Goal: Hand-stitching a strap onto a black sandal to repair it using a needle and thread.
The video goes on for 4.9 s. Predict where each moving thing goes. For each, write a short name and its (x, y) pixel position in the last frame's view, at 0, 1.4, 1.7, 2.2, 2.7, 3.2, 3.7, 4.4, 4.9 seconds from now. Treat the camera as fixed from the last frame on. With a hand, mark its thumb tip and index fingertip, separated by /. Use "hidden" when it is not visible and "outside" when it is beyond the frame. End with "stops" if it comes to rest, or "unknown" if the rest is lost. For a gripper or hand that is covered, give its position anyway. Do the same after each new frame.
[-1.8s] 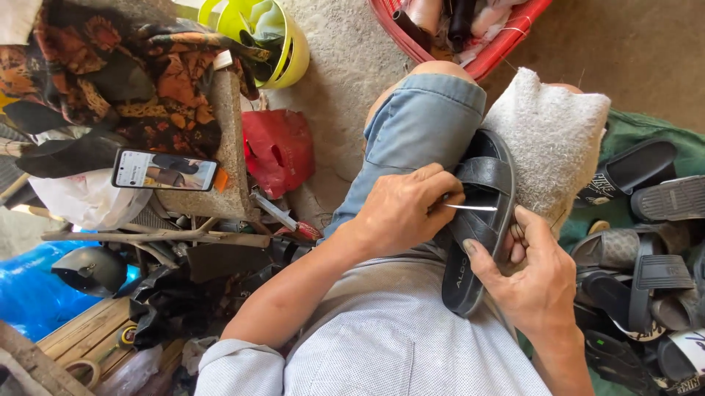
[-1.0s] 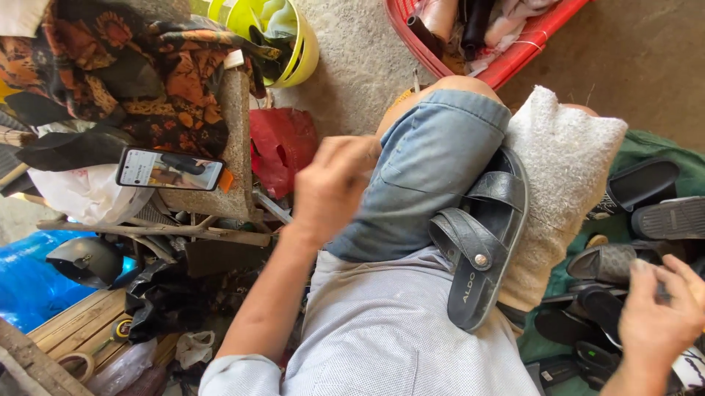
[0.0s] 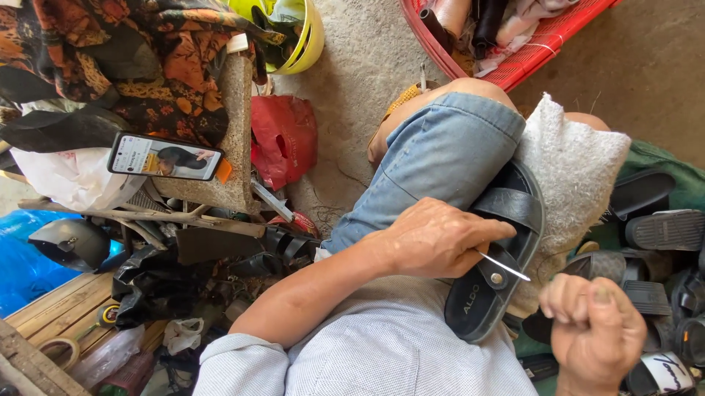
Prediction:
black ALDO sandal: (498, 249) (495, 240) (488, 244) (568, 278) (571, 279) (580, 280) (584, 275) (631, 286) (636, 280)
stitching awl needle: (485, 255) (473, 239) (454, 184) (525, 250) (586, 244) (594, 239) (591, 234) (588, 214) (575, 211)
left hand: (477, 246)/(511, 231) (467, 232)/(500, 214) (436, 204)/(457, 181) (484, 259)/(522, 246) (539, 251)/(585, 241) (542, 245)/(593, 235) (537, 241)/(587, 233) (531, 224)/(582, 207) (530, 222)/(571, 206)
right hand: (597, 289)/(585, 321) (513, 283)/(547, 265) (495, 287)/(490, 285) (556, 332)/(640, 317) (570, 341)/(643, 313) (592, 346)/(658, 313) (595, 343)/(694, 299) (603, 348)/outside (633, 343)/outside

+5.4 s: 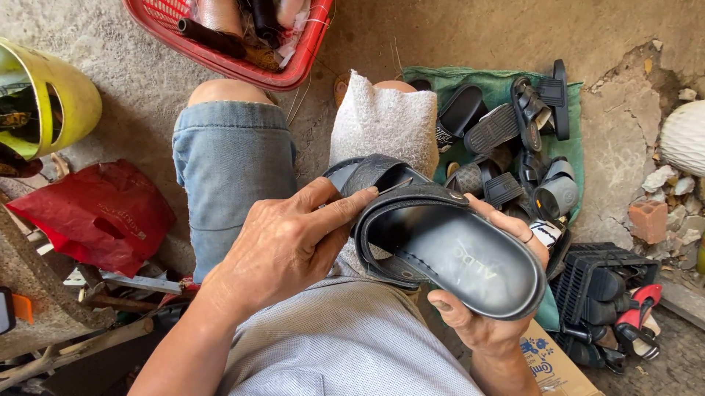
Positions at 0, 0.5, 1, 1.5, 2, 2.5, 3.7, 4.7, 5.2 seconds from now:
black ALDO sandal: (434, 235) (433, 229) (348, 250) (382, 244) (367, 252) (334, 236) (333, 241) (308, 219) (323, 225)
stitching awl needle: (381, 192) (386, 188) (330, 198) (331, 190) (326, 199) hidden (316, 230) (239, 243) (242, 244)
left hand: (344, 223)/(372, 190) (354, 220)/(379, 189) (289, 229)/(325, 196) (299, 200)/(334, 185) (312, 211)/(322, 194) (310, 243)/(316, 232) (326, 245)/(297, 238) (270, 264)/(212, 255) (266, 250)/(229, 228)
right hand: (439, 295)/(499, 217) (452, 291)/(500, 200) (367, 296)/(390, 230) (395, 271)/(383, 223) (396, 277)/(377, 235) (395, 264)/(403, 220) (360, 229)/(352, 214) (360, 184)/(350, 172) unknown

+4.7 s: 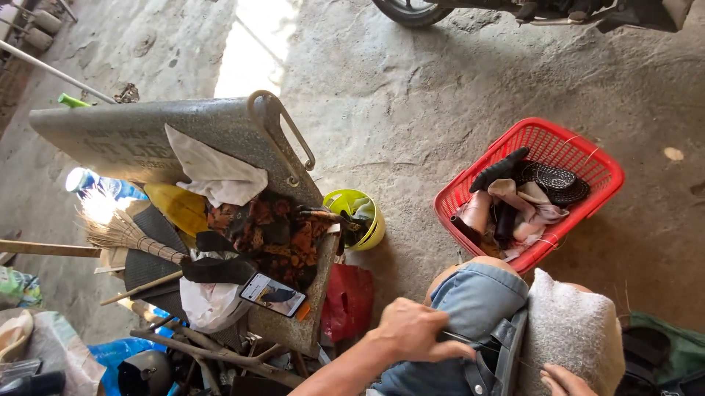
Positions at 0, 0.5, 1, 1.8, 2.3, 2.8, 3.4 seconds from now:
black ALDO sandal: (501, 358) (513, 368) (513, 368) (515, 378) (514, 378) (515, 374) (518, 392)
stitching awl needle: (452, 335) (456, 334) (477, 351) (491, 361) (497, 365) (496, 359) (482, 354)
left hand: (470, 358)/(427, 337) (473, 344)/(450, 323) (490, 355)/(492, 352) (498, 365)/(503, 359) (499, 369)/(506, 363) (495, 361)/(504, 359) (487, 362)/(486, 351)

